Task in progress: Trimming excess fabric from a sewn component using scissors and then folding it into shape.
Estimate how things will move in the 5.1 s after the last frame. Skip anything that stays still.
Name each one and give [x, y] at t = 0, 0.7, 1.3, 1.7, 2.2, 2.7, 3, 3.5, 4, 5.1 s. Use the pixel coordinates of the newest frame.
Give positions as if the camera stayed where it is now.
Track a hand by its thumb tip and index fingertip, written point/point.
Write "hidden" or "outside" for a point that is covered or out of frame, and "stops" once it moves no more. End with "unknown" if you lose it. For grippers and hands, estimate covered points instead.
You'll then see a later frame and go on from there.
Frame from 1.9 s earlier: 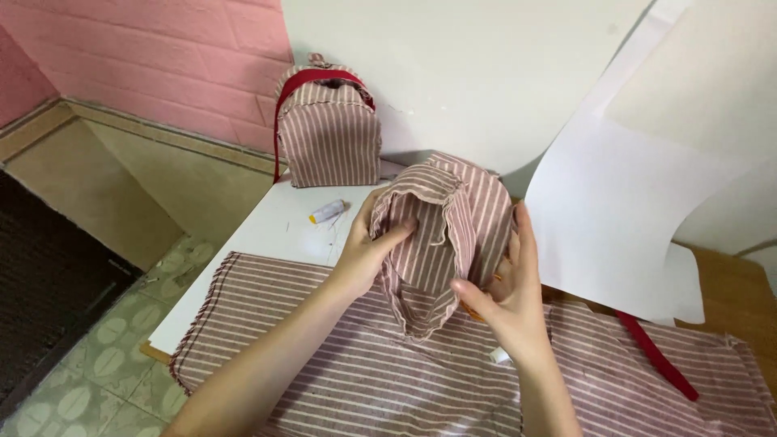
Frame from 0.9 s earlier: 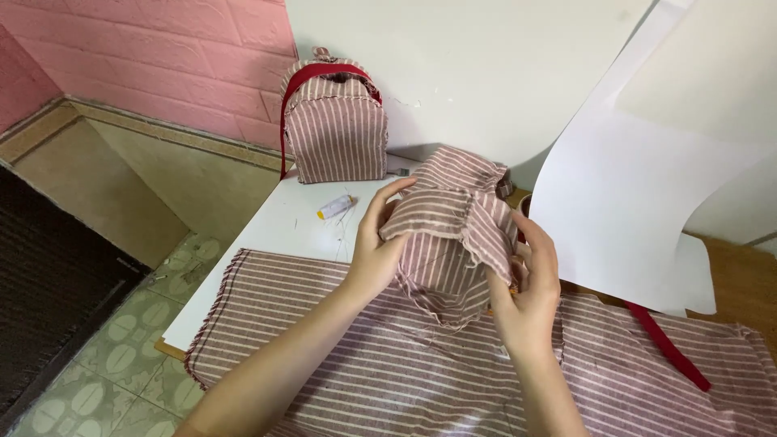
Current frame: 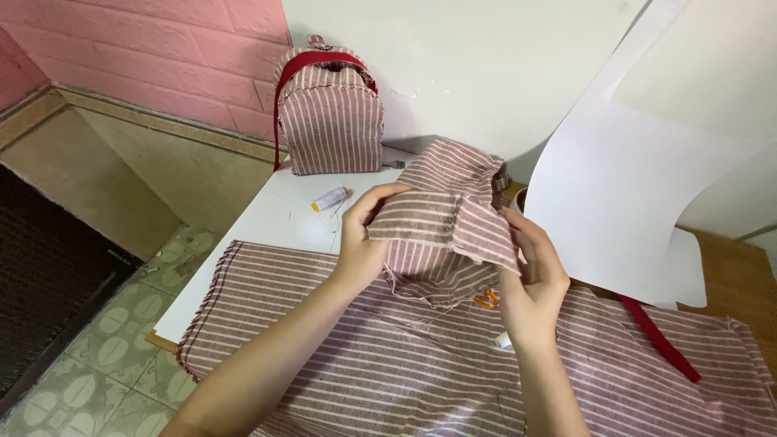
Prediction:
round striped fabric pouch piece: [442, 245] [439, 248] [444, 257] [427, 248] [434, 260] [437, 253] [443, 256] [444, 253] [423, 231] [436, 238]
left hand: [414, 210]/[410, 188] [421, 217]/[415, 193] [414, 237]/[432, 208] [401, 201]/[401, 168] [422, 230]/[427, 194] [418, 228]/[431, 196] [438, 268]/[442, 205] [441, 246]/[436, 197] [391, 197]/[387, 172] [412, 219]/[420, 176]
right hand: [498, 253]/[506, 214] [486, 253]/[499, 218] [477, 258]/[491, 235] [471, 252]/[489, 212] [455, 273]/[474, 220] [468, 257]/[487, 226] [460, 267]/[495, 224] [487, 255]/[489, 223] [463, 269]/[481, 217] [484, 262]/[490, 223]

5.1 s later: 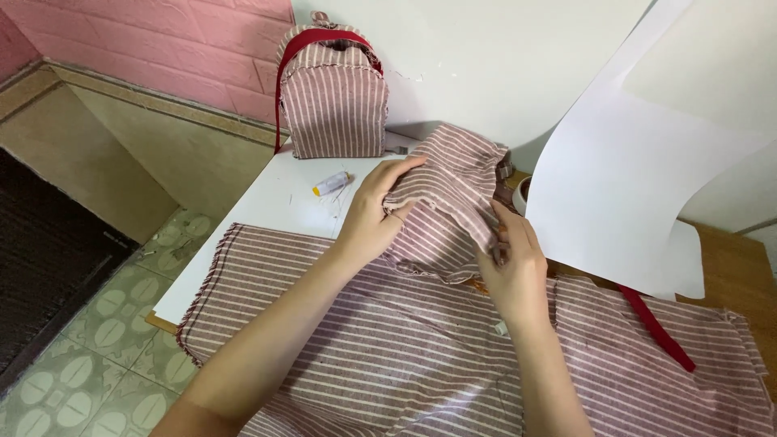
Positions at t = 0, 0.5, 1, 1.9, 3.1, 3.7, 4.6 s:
round striped fabric pouch piece: [439, 223] [447, 229] [451, 242] [464, 243] [445, 218] [465, 240] [455, 245]
left hand: [415, 203]/[425, 159] [424, 211]/[425, 176] [431, 224]/[438, 180] [441, 243]/[444, 183] [415, 184]/[414, 160] [425, 229]/[437, 181] [426, 211]/[435, 192]
right hand: [486, 248]/[494, 209] [507, 246]/[502, 210] [513, 241]/[512, 223] [530, 240]/[528, 228] [491, 226]/[510, 206] [528, 238]/[524, 216] [516, 238]/[516, 223]

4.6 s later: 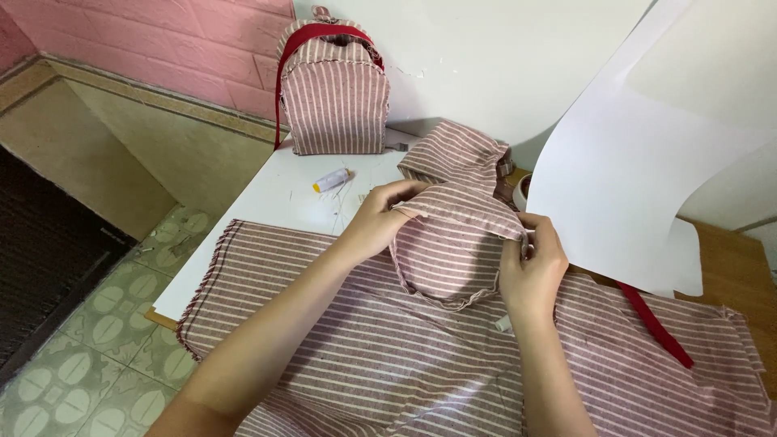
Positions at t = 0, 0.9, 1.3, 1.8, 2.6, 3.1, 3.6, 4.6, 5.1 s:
round striped fabric pouch piece: [456, 243] [462, 243] [464, 242] [463, 242] [455, 248] [454, 229] [458, 245] [458, 259] [443, 226]
left hand: [428, 209]/[436, 190] [426, 218]/[442, 187] [407, 218]/[438, 187] [428, 214]/[444, 199] [427, 229]/[443, 196] [421, 215]/[430, 178] [438, 242]/[462, 189] [447, 239]/[457, 222] [424, 201]/[429, 169]
right hand: [518, 236]/[518, 221] [523, 234]/[522, 212] [522, 234]/[526, 211] [521, 236]/[525, 205] [507, 237]/[505, 206] [511, 227]/[526, 196] [508, 230]/[513, 212] [479, 252]/[490, 235] [464, 244]/[489, 202]

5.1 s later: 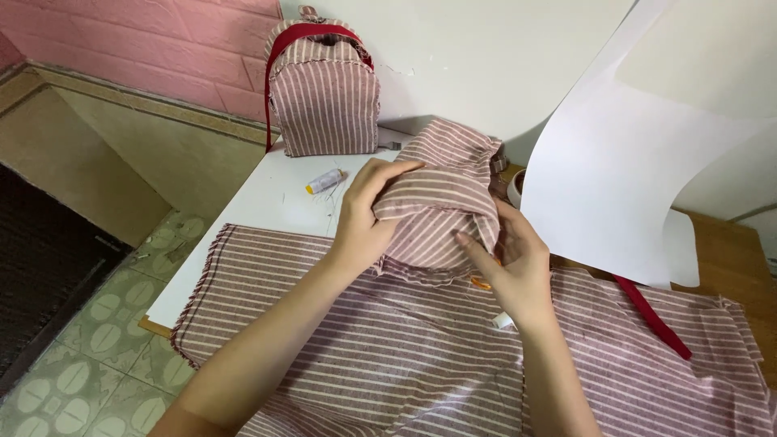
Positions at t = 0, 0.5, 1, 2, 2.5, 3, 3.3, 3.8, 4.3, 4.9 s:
round striped fabric pouch piece: [435, 225] [444, 232] [457, 230] [459, 253] [461, 257] [460, 254] [460, 263] [457, 267] [451, 251] [448, 241]
left hand: [415, 200]/[419, 167] [422, 205]/[421, 178] [421, 227]/[440, 172] [460, 252]/[462, 221] [459, 249]/[462, 219] [443, 239]/[457, 217] [451, 247]/[461, 228] [446, 246]/[449, 246] [435, 227]/[436, 228] [437, 228]/[432, 216]
right hand: [456, 241]/[480, 198] [478, 234]/[500, 209] [499, 229]/[516, 184] [522, 240]/[487, 224] [511, 237]/[498, 234] [508, 243]/[485, 226] [498, 256]/[481, 235] [486, 246]/[479, 241] [466, 251]/[474, 236] [492, 234]/[489, 217]

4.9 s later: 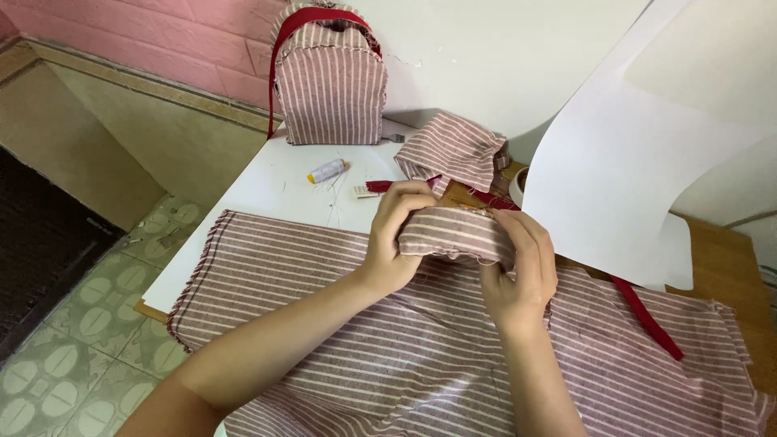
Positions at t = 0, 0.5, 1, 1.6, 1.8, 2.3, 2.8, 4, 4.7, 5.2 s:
round striped fabric pouch piece: [455, 235] [458, 248] [440, 228] [457, 223] [457, 234] [448, 255] [446, 245] [453, 231] [448, 227] [447, 237]
left hand: [443, 222]/[439, 209] [453, 236]/[446, 219] [431, 204]/[417, 192] [439, 219]/[452, 186] [440, 220]/[452, 198] [459, 247]/[446, 227] [431, 235]/[431, 222] [442, 211]/[437, 201] [437, 203]/[440, 182] [442, 219]/[432, 204]
right hand: [499, 230]/[499, 212] [504, 245]/[499, 237] [466, 250]/[484, 224] [497, 235]/[499, 208] [497, 232]/[494, 216] [479, 243]/[478, 239] [469, 244]/[479, 237] [482, 251]/[489, 223] [474, 242]/[491, 215] [481, 242]/[481, 226]

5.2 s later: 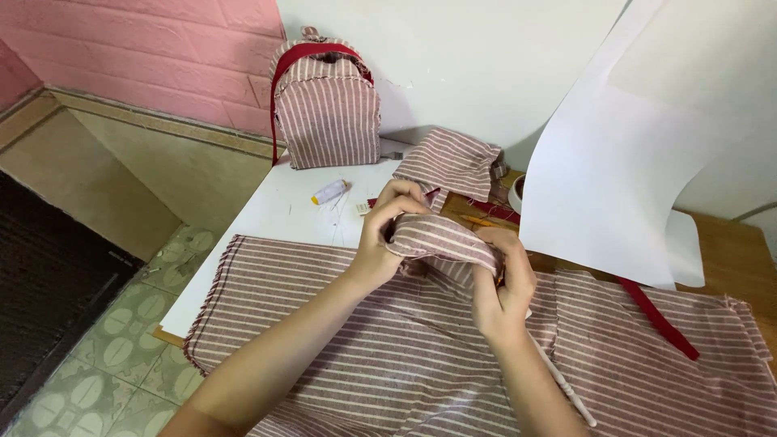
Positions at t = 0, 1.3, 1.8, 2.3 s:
round striped fabric pouch piece: [444, 249] [450, 293] [444, 316] [448, 307]
left hand: [438, 232]/[429, 218] [447, 249]/[463, 222] [448, 272]/[466, 242] [451, 253]/[467, 232]
right hand: [479, 252]/[477, 236] [474, 265]/[484, 237] [497, 288]/[495, 269] [494, 273]/[488, 251]

